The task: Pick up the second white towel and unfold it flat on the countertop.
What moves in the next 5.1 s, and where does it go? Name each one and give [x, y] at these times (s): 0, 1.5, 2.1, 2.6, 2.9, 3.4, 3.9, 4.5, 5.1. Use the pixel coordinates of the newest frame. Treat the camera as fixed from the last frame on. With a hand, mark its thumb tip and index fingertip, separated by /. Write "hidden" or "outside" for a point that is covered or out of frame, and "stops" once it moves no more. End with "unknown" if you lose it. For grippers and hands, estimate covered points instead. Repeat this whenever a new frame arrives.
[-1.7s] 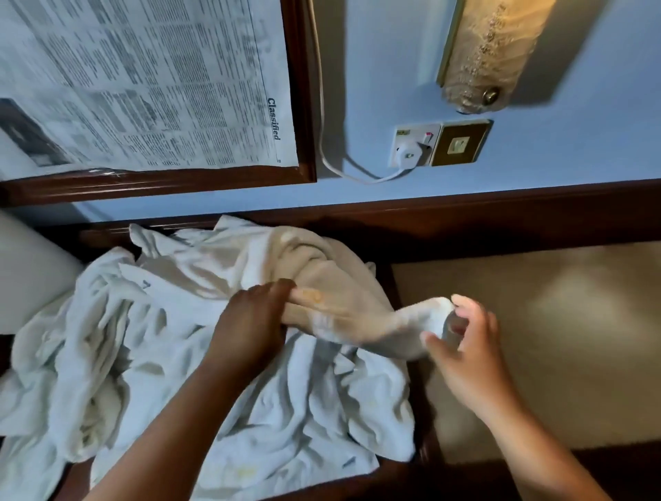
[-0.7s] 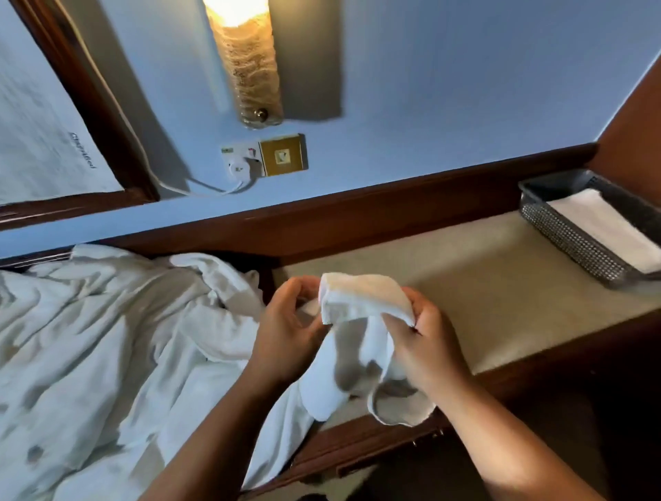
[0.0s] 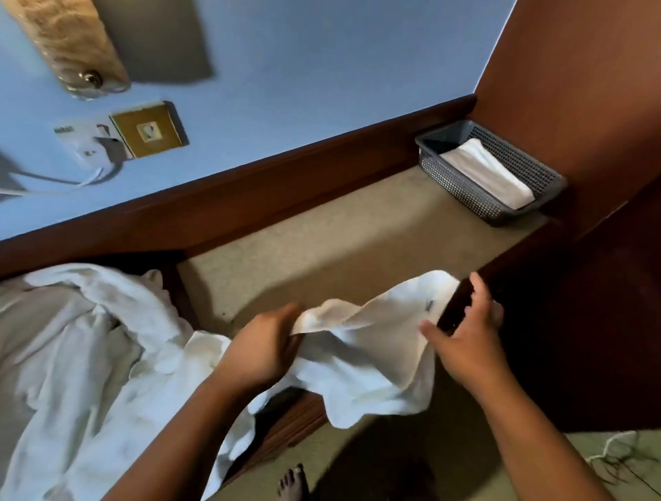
white towel: [367, 351] outside [631, 346] [618, 334] [641, 343] [647, 351] [625, 334] outside outside
left hand: [304, 332]/[306, 329] outside/[651, 264] [610, 259]/[616, 279] [558, 259]/[566, 269] [613, 261]/[612, 284] outside [604, 255]/[598, 264] outside/[641, 308] outside
right hand: [417, 322]/[465, 270] outside [629, 319]/[652, 316] [654, 282]/[652, 280] outside/[653, 280] [616, 309]/[620, 297] [660, 275]/outside outside outside

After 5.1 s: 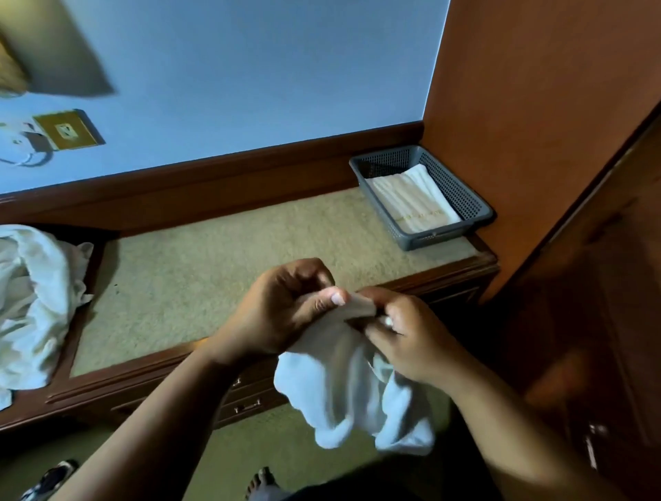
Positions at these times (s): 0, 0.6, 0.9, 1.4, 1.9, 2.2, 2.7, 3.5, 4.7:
white towel: [351, 380] [322, 394] [359, 377] [343, 357] [340, 399] [321, 403] [251, 391] [100, 340] [262, 342]
left hand: [348, 290]/[333, 301] [350, 289]/[336, 319] [328, 375]/[318, 359] [229, 299]/[246, 288] [334, 316]/[339, 317] [302, 310]/[310, 314] [228, 301]/[248, 301] [110, 278]/[80, 268] [223, 321]/[227, 325]
right hand: [350, 318]/[346, 308] [336, 336]/[328, 282] [401, 257]/[394, 270] [429, 278]/[439, 274] [360, 318]/[364, 305] [342, 344]/[338, 314] [263, 304]/[266, 299] [139, 267]/[128, 246] [305, 259]/[299, 255]

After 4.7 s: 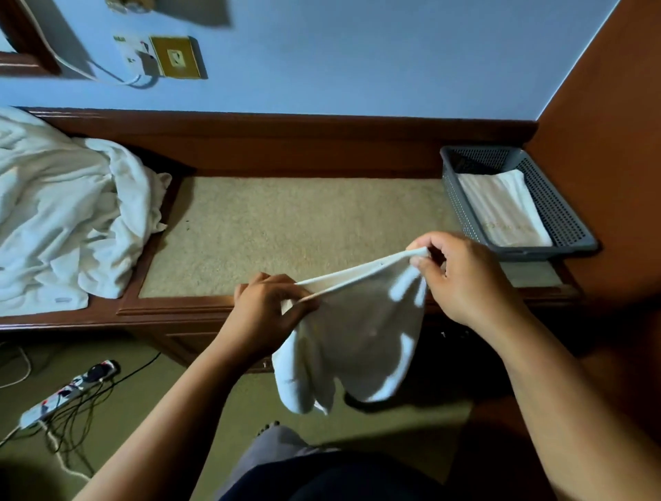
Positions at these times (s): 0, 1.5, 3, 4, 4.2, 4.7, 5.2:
white towel: [353, 331] [402, 348] [368, 402] [347, 364] [335, 358] [321, 339] [301, 357]
left hand: [318, 299]/[315, 302] [388, 245]/[381, 251] [442, 293]/[376, 295] [361, 277]/[325, 265] [370, 281]/[325, 269] [376, 277]/[339, 263] [313, 266]/[277, 250]
right hand: [418, 256]/[412, 251] [442, 292]/[445, 286] [382, 322]/[398, 306] [418, 361]/[425, 362] [410, 366]/[408, 345] [355, 361]/[360, 340] [379, 361]/[391, 366]

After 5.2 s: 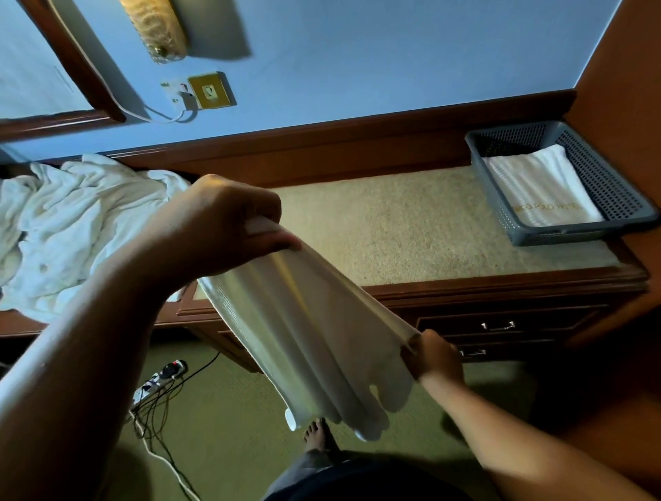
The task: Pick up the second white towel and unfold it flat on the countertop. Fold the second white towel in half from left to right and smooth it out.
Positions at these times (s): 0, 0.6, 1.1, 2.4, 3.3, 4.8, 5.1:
white towel: [315, 336] [331, 344] [329, 334] [327, 240] [348, 219] [331, 237] [295, 229]
left hand: [299, 245]/[269, 234] [213, 293]/[197, 297] [210, 277]/[193, 293] [216, 172]/[210, 176] [354, 204]/[341, 188] [307, 251]/[297, 241] [229, 285]/[209, 282]
right hand: [402, 346]/[415, 351] [489, 350]/[491, 333] [462, 303]/[466, 296] [411, 150]/[408, 155] [393, 200]/[408, 185] [340, 233]/[351, 220] [255, 264]/[251, 248]

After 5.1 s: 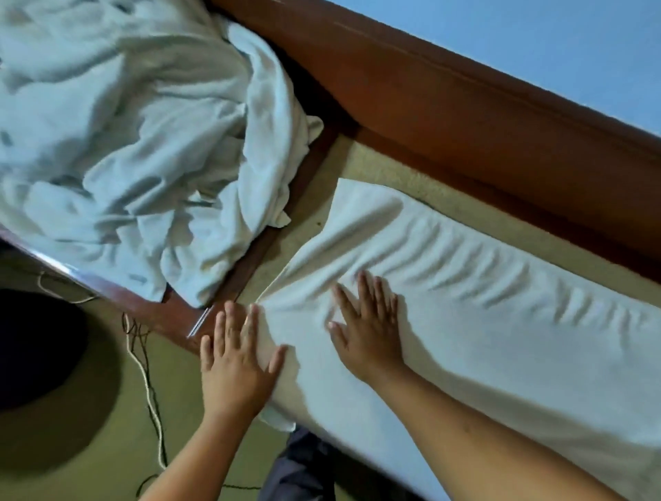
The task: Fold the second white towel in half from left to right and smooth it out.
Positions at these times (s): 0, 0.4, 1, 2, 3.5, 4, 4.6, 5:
white towel: [444, 346] [398, 340] [417, 371] [551, 449] [541, 455] [557, 426] [561, 358] [555, 353]
left hand: [281, 346]/[252, 310] [261, 336]/[240, 335] [256, 379]/[242, 383] [379, 495]/[355, 461] outside/[331, 495] [463, 385]/[452, 334] [486, 259]/[486, 225] [487, 260]/[488, 227]
right hand: [334, 326]/[340, 286] [297, 276]/[291, 236] [334, 284]/[313, 282] outside outside [468, 394]/[494, 352] [511, 291]/[541, 260] [510, 291]/[541, 260]

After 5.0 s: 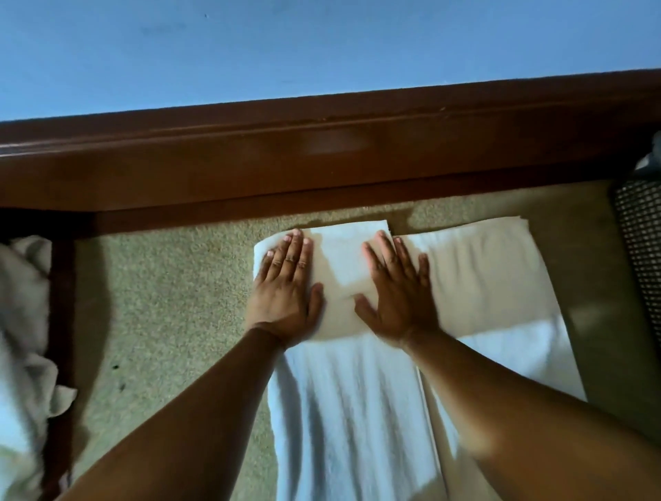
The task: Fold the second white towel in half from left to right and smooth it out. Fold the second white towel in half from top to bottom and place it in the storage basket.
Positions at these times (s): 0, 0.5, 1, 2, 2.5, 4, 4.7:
white towel: [413, 362] [435, 422] [448, 461] [460, 455] [439, 481] [386, 461] [384, 473]
left hand: [317, 283]/[303, 241] [312, 477]/[282, 455] outside outside outside outside outside/[324, 477]
right hand: [358, 297]/[370, 245] [398, 414]/[414, 399] outside [585, 478]/[594, 463] outside/[530, 486] outside outside/[399, 488]

